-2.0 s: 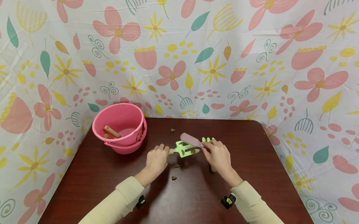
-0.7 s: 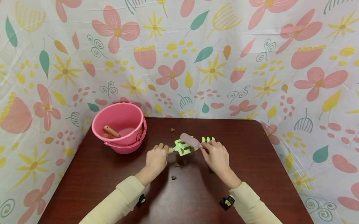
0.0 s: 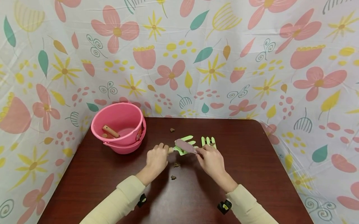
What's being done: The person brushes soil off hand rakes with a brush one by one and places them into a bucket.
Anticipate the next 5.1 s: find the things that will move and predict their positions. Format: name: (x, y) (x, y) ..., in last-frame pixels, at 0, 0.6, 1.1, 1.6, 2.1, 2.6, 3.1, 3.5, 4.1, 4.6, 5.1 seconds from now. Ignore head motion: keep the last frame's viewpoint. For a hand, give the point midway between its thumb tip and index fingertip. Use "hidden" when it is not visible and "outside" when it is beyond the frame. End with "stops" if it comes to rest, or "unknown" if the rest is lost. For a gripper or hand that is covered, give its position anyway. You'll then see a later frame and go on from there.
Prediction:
mauve pink brush: (187, 147) (194, 143) (188, 142) (188, 145) (192, 146) (192, 140) (187, 142) (188, 144) (190, 140) (188, 143) (192, 140)
right hand: (203, 152) (209, 148) (203, 148) (203, 150) (207, 151) (207, 146) (202, 147) (204, 147) (205, 145) (203, 146) (207, 145)

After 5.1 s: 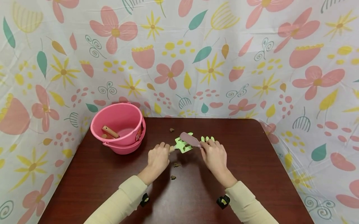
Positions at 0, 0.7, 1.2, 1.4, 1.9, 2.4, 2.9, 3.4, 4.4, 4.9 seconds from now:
right hand: (207, 145) (204, 145) (201, 149) (201, 152) (206, 148) (202, 147) (205, 152) (208, 153) (203, 148) (207, 153)

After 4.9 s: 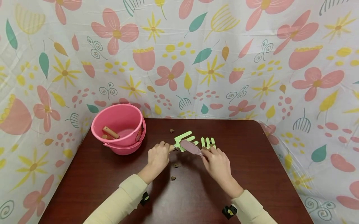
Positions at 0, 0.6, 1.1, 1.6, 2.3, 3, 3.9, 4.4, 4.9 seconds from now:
mauve pink brush: (192, 149) (193, 145) (187, 143) (188, 146) (195, 148) (193, 144) (192, 147) (196, 146) (197, 146)
right hand: (208, 154) (208, 150) (203, 148) (203, 150) (210, 152) (209, 149) (207, 151) (212, 150) (213, 149)

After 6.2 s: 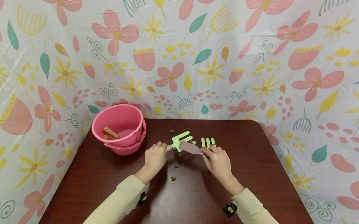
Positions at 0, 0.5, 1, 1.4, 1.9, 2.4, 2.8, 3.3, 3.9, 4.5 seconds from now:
mauve pink brush: (192, 149) (196, 148) (199, 148) (201, 147) (194, 147) (197, 147) (200, 146) (204, 145) (196, 146) (198, 147)
right hand: (208, 153) (211, 151) (214, 152) (217, 152) (211, 152) (213, 151) (216, 150) (220, 149) (212, 150) (214, 151)

